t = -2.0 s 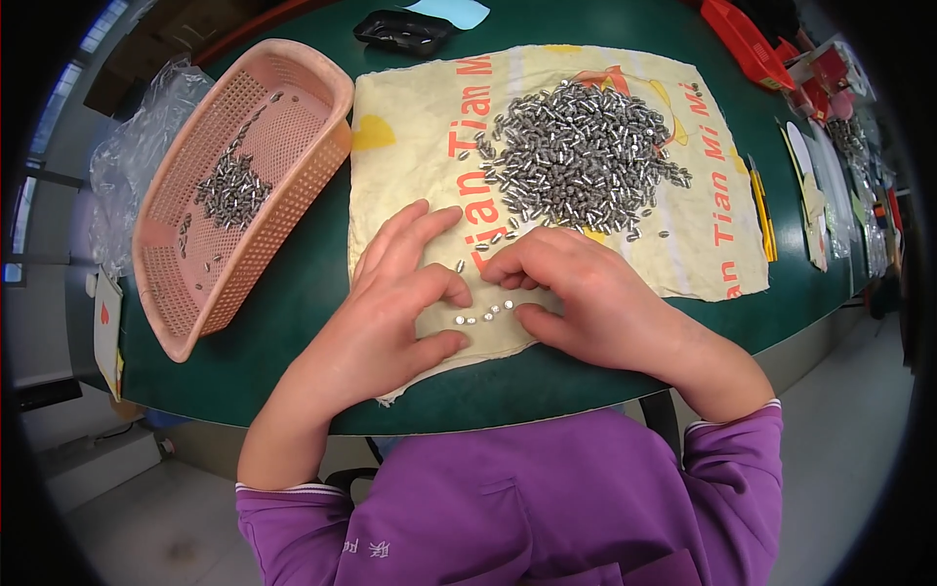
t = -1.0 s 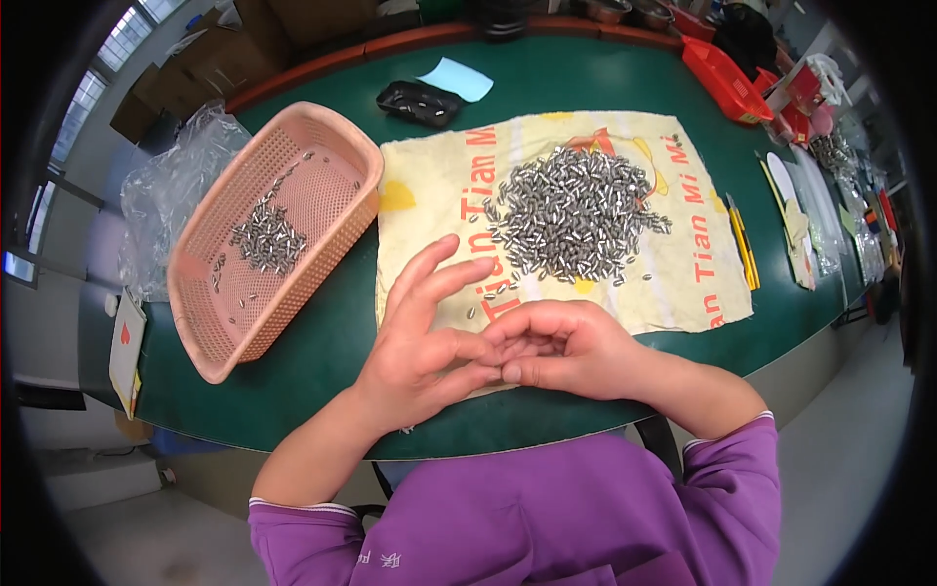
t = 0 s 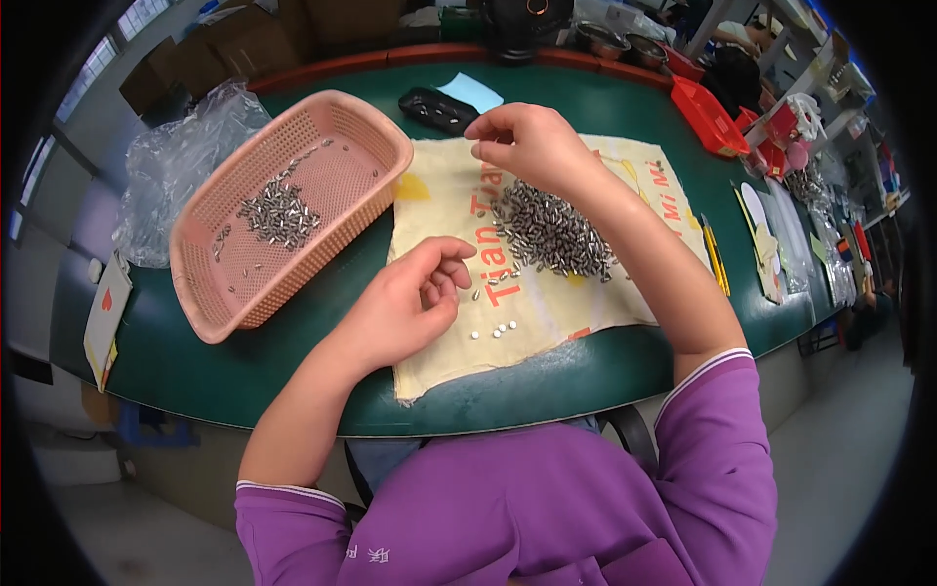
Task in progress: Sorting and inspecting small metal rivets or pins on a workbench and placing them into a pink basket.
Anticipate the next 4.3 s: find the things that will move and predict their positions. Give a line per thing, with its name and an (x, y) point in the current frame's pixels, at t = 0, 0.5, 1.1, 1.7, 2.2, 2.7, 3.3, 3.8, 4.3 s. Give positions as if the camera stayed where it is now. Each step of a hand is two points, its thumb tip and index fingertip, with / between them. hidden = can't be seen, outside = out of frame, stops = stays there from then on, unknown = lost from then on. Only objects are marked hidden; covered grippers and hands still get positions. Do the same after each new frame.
small bunch of silver metal pins: (498, 331) (491, 334) (492, 333) (495, 308) (486, 306) hidden hidden hidden hidden
left hand: (447, 303)/(468, 257) (473, 349)/(493, 291) (482, 348)/(491, 279) (474, 305)/(480, 270) (470, 301)/(489, 296) (321, 201)/(329, 191) (471, 269)/(467, 235) (412, 251)/(434, 236) (412, 253)/(434, 238)
right hand: (477, 157)/(474, 141) (509, 348)/(501, 328) (507, 341)/(502, 325) (502, 303)/(488, 296) (495, 306)/(487, 296) (528, 234)/(522, 221) (553, 182)/(556, 195) (551, 182)/(560, 197) (548, 190)/(561, 204)

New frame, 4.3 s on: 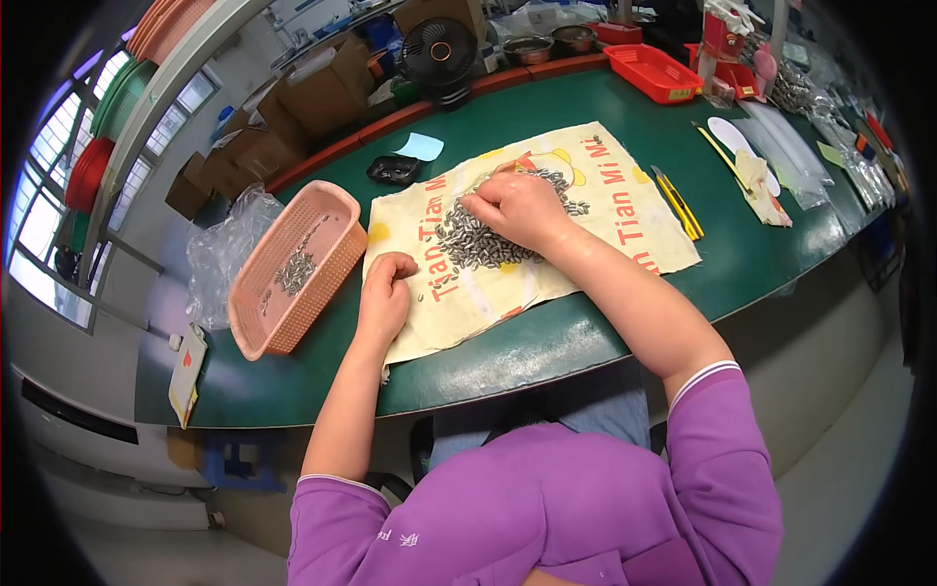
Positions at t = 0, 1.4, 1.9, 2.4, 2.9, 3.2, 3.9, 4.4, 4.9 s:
small group of silver metal pins: hidden (456, 287) (462, 292) (460, 300) (462, 301) (464, 305) stops
left hand: (395, 283)/(409, 267) (445, 301)/(445, 255) (456, 305)/(464, 262) (458, 312)/(460, 267) (457, 317)/(456, 263) (455, 318)/(459, 263) (459, 322)/(461, 266) (439, 316)/(437, 276) (441, 318)/(439, 302)
right hand: (464, 202)/(490, 209) (471, 274)/(463, 273) (480, 289)/(475, 281) (484, 297)/(477, 288) (482, 306)/(471, 292) (482, 310)/(479, 294) (484, 314)/(478, 296) (487, 277)/(480, 262) (495, 287)/(488, 278)

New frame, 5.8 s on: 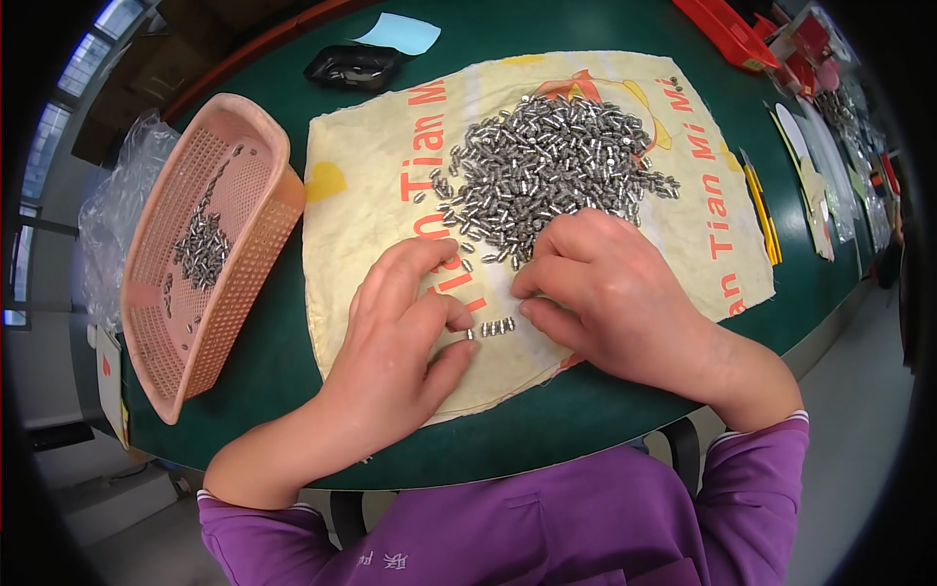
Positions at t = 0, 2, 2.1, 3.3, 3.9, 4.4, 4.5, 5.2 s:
small group of silver metal pins: (496, 327) (494, 327) (494, 327) (476, 331) (482, 331) stops
left hand: (460, 347)/(455, 322) (452, 344)/(449, 323) (453, 345)/(450, 323) (435, 356)/(429, 340) (460, 359)/(461, 314) (469, 352)/(470, 323) (468, 351)/(468, 324) (458, 354)/(458, 323)
right hand: (539, 306)/(538, 295) (548, 316)/(555, 309) (546, 318)/(554, 311) (543, 352)/(522, 337) (537, 329)/(535, 313) (520, 343)/(523, 323) (519, 345)/(518, 322) (526, 342)/(530, 321)

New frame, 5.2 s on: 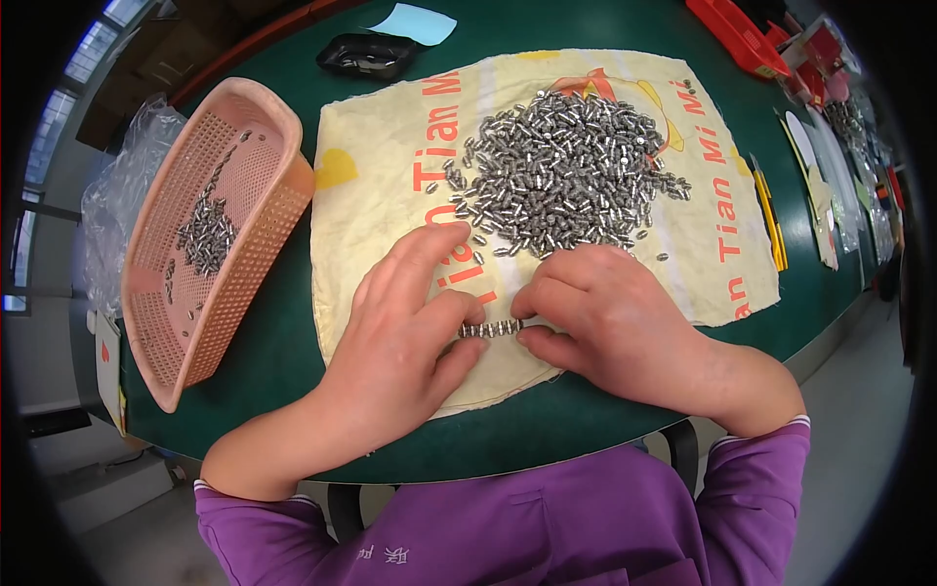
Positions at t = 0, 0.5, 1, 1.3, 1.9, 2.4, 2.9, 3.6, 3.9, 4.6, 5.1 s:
left hand: (465, 348)/(467, 317) (447, 355)/(443, 314) (434, 355)/(420, 338) (431, 353)/(417, 335) (441, 359)/(432, 337) (450, 361)/(448, 332) (472, 347)/(484, 321) (477, 351)/(479, 331) (476, 352)/(479, 327) (459, 348)/(468, 328) (460, 353)/(471, 305)
right hand: (534, 338)/(540, 317) (542, 334)/(553, 318) (549, 356)/(526, 338) (542, 360)/(514, 336) (547, 329)/(536, 314) (544, 332)/(533, 312) (521, 339)/(526, 323) (514, 356)/(522, 329) (518, 356)/(522, 329) (527, 366)/(521, 330) (516, 364)/(498, 327)

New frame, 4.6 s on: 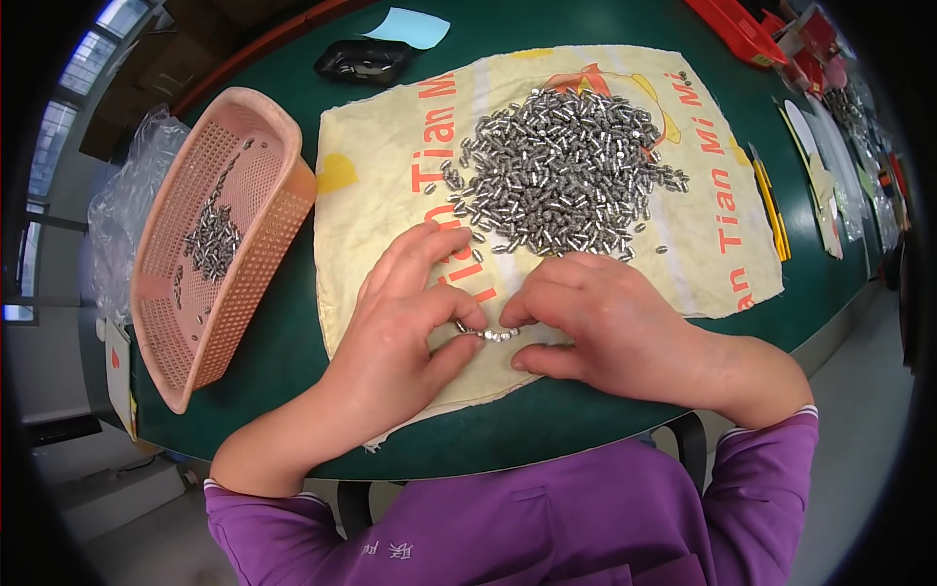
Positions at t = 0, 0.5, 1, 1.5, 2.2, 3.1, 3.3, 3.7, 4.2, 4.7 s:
small group of silver metal pins: (493, 334) (484, 333) (472, 334) (480, 330) (502, 340) (470, 331) (470, 331) (470, 331) (482, 331) (488, 332)
few silver metal pins: hidden hidden hidden (523, 328) (515, 334) (527, 325) (333, 247) hidden hidden hidden
left hand: (462, 345)/(470, 325) (462, 350)/(471, 302) (467, 341)/(471, 289) (471, 346)/(473, 311) (485, 350)/(482, 336) (502, 343)/(487, 313) (501, 341)/(487, 282) (467, 333)/(461, 289) (468, 339)/(473, 323) (465, 343)/(477, 325)
right hand: (528, 361)/(521, 326) (517, 360)/(499, 323) (495, 353)/(480, 327) (509, 348)/(486, 317) (512, 343)/(499, 317) (529, 330)/(531, 317) (347, 241)/(335, 215) (452, 224)/(440, 201) (515, 331)/(511, 316) (517, 336)/(509, 322)

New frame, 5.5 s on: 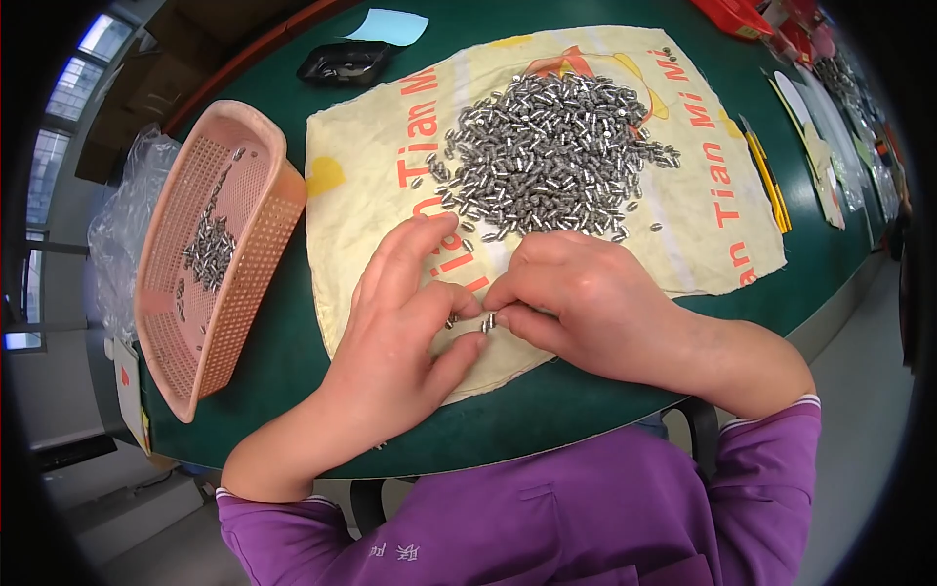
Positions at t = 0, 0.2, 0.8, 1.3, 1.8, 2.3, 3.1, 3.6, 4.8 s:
small group of silver metal pins: (488, 321) (486, 327) (486, 336) (487, 336) (458, 317) (458, 317) (458, 317) (450, 323) (459, 324)
left hand: (474, 341)/(462, 320) (466, 342)/(465, 324) (463, 349)/(464, 329) (468, 349)/(465, 333) (455, 351)/(446, 315) (451, 337)/(449, 285) (450, 331)/(442, 298) (436, 338)/(424, 317) (448, 343)/(455, 261)
right hand: (509, 324)/(509, 308) (507, 329)/(509, 314) (510, 341)/(509, 325) (516, 340)/(508, 326) (502, 351)/(490, 326) (506, 339)/(503, 326) (475, 276)/(455, 257) (491, 324)/(488, 305) (494, 332)/(486, 313)

